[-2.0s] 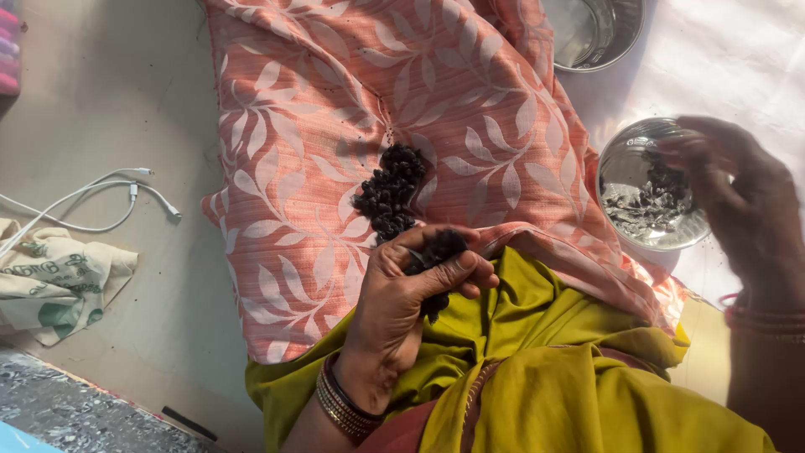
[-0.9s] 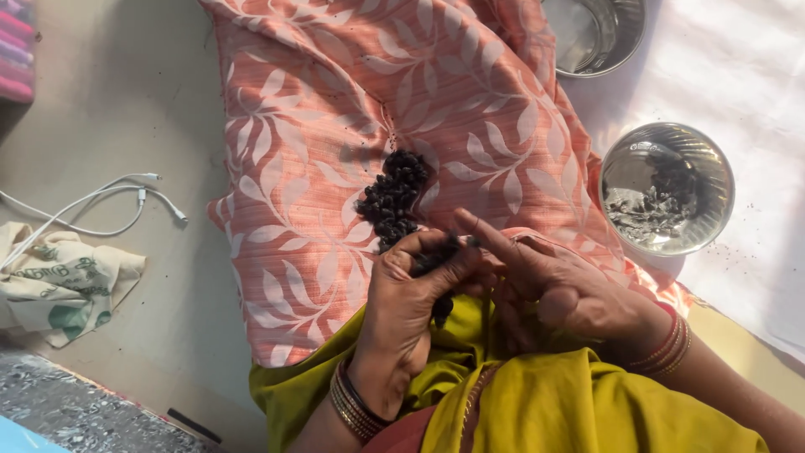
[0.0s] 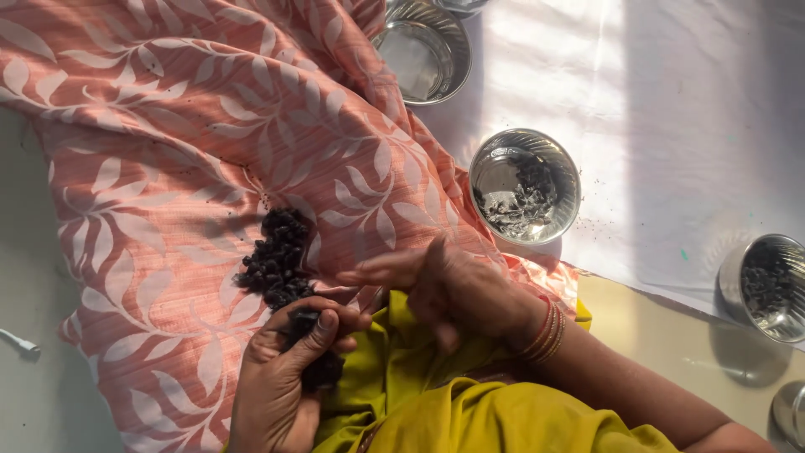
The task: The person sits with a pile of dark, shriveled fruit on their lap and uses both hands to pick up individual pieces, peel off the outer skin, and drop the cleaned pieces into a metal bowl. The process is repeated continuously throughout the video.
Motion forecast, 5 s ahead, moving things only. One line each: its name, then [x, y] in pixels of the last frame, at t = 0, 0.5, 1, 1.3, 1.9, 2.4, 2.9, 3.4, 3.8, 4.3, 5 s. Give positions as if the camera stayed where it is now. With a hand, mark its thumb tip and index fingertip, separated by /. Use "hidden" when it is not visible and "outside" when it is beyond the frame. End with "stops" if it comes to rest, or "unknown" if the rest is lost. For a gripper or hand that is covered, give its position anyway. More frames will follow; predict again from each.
handful of dark shriveled fruit: [309, 335] [315, 336] [326, 337] [331, 328] [341, 337] [316, 323] [326, 327] [328, 327] [334, 332] [321, 328] [326, 332]
left hand: [327, 317]/[335, 306] [346, 333]/[352, 316] [358, 337]/[359, 325] [362, 320]/[368, 311] [374, 346]/[378, 327] [339, 313]/[340, 304] [356, 315]/[350, 300] [366, 318]/[355, 305] [367, 323]/[360, 311] [350, 321]/[351, 302] [359, 321]/[355, 310]
right hand: [434, 245]/[352, 283] [530, 214]/[528, 253] [503, 198]/[495, 193] [418, 295]/[382, 296] [405, 347]/[360, 342] [385, 288]/[379, 296] [379, 286]/[379, 290] [372, 293]/[384, 299] [378, 291]/[384, 294] [425, 349]/[414, 356] [440, 374]/[346, 286]

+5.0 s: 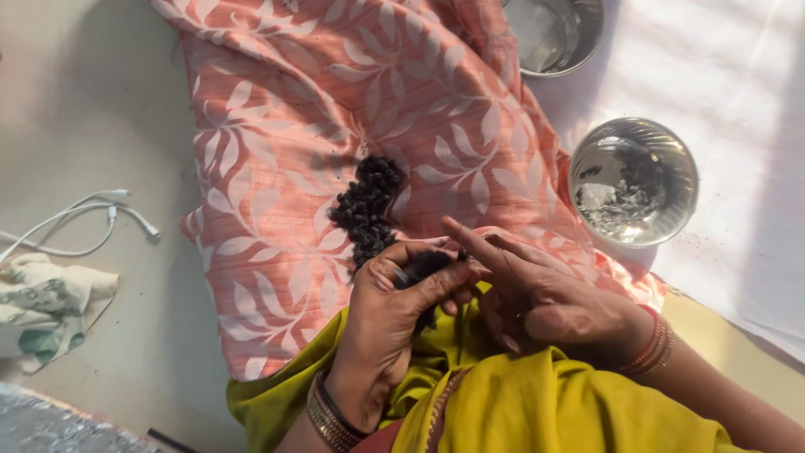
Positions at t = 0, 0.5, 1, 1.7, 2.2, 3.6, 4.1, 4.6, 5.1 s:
handful of dark shriveled fruit: [425, 269] [409, 261] [418, 262] [412, 264] [417, 268] [422, 265] [411, 268] [417, 267] [415, 275]
left hand: [460, 265]/[456, 256] [432, 248]/[436, 242] [446, 258]/[442, 242] [445, 257]/[437, 247] [436, 257]/[436, 235] [456, 259]/[450, 251] [424, 251]/[418, 240] [416, 272]/[415, 229] [437, 271]/[441, 260]
right hand: [554, 320]/[452, 231] [574, 213]/[470, 242] [594, 185]/[576, 148] [657, 183]/[496, 168] [511, 329]/[449, 252] [672, 162]/[516, 173] [481, 348]/[444, 233] [483, 291]/[444, 231] [621, 188]/[612, 205]

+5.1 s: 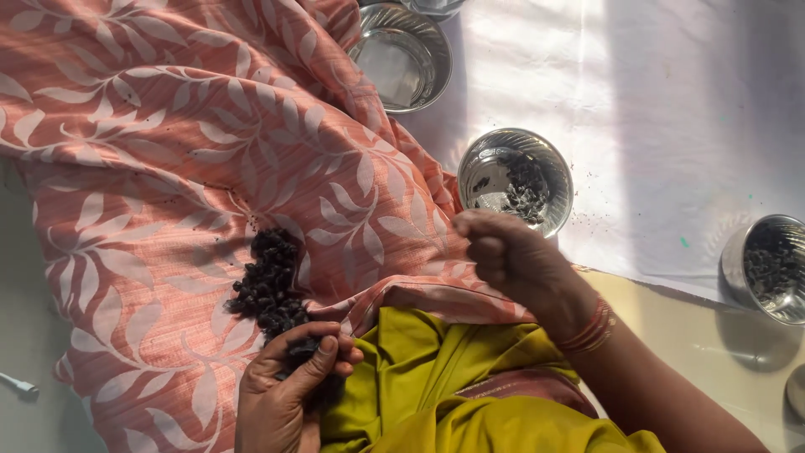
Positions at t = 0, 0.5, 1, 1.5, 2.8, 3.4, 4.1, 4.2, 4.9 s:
handful of dark shriveled fruit: [306, 356] [320, 360] [318, 352] [329, 360] [307, 342] [316, 343] [328, 347] [316, 356] [299, 360]
left hand: [328, 344]/[332, 329] [351, 355]/[357, 341] [355, 340]/[356, 327] [367, 356]/[369, 345] [338, 328]/[325, 316] [344, 329]/[335, 316] [357, 337]/[362, 322] [351, 338]/[355, 316] [331, 355]/[320, 339]
right hand: [473, 213]/[470, 231] [504, 190]/[494, 175] [438, 253]/[419, 257] [390, 351]/[334, 346] [360, 346]/[373, 341] [363, 341]/[370, 342] [367, 299]/[383, 296] [373, 296]/[384, 290] [481, 371]/[436, 371]

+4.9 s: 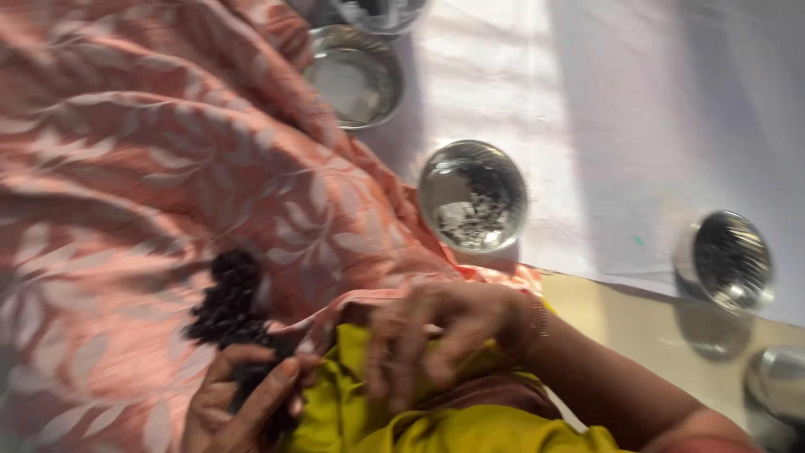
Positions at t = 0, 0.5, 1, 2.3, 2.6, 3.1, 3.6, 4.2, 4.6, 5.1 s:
handful of dark shriveled fruit: [255, 381] [275, 374] [259, 368] [228, 408] [242, 417] outside [268, 436] [269, 420] [263, 426] [263, 442]
small dark fruit piece: hidden hidden hidden [254, 364] [278, 369] [269, 403] [296, 409] [281, 388] [280, 385] [290, 401]
left hand: [290, 373]/[278, 357] [303, 355]/[296, 346] [268, 358]/[272, 334] [256, 388]/[249, 369] [280, 398]/[268, 381] [278, 430]/[261, 416] [308, 410]/[292, 403] [295, 391]/[283, 382] [291, 405]/[288, 376] [294, 423]/[292, 394]
right hand: [430, 370]/[389, 376] outside/[272, 332] [367, 404]/[292, 329] [572, 214]/[546, 203] [364, 432]/[287, 350] [468, 317]/[414, 321] outside/[295, 344] outside/[309, 346] [434, 267]/[374, 316] [489, 249]/[468, 223]

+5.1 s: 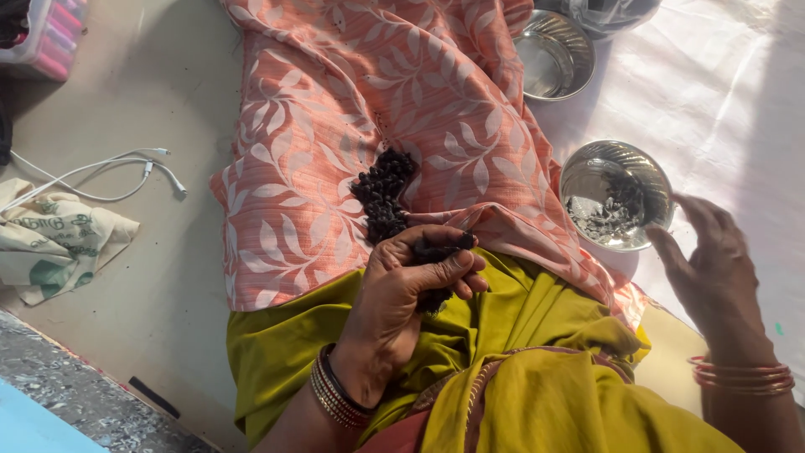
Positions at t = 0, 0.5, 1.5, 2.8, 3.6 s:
small dark fruit piece: [465, 240] [466, 240] [449, 227] hidden hidden
left hand: [464, 254]/[465, 240] [466, 258]/[458, 250] [451, 248]/[455, 225] [467, 258]/[453, 250] [466, 260]/[468, 246]
right hand: [669, 225]/[649, 206] [605, 164]/[500, 187] [580, 292]/[474, 252] [618, 218]/[514, 219] [525, 326]/[475, 219]

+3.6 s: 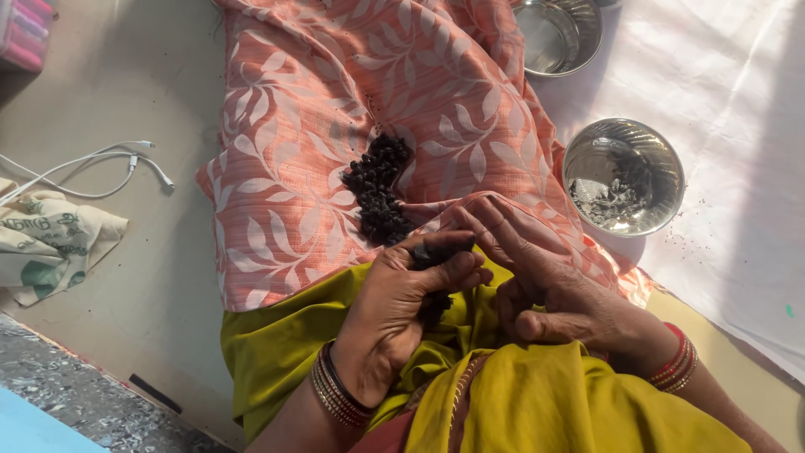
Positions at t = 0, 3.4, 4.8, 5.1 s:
handful of dark shriveled fruit: [431, 259] [451, 296] [416, 281] [421, 273]
left hand: [465, 257]/[468, 241] [495, 300]/[498, 294] [449, 283]/[453, 277] [462, 274]/[461, 267]

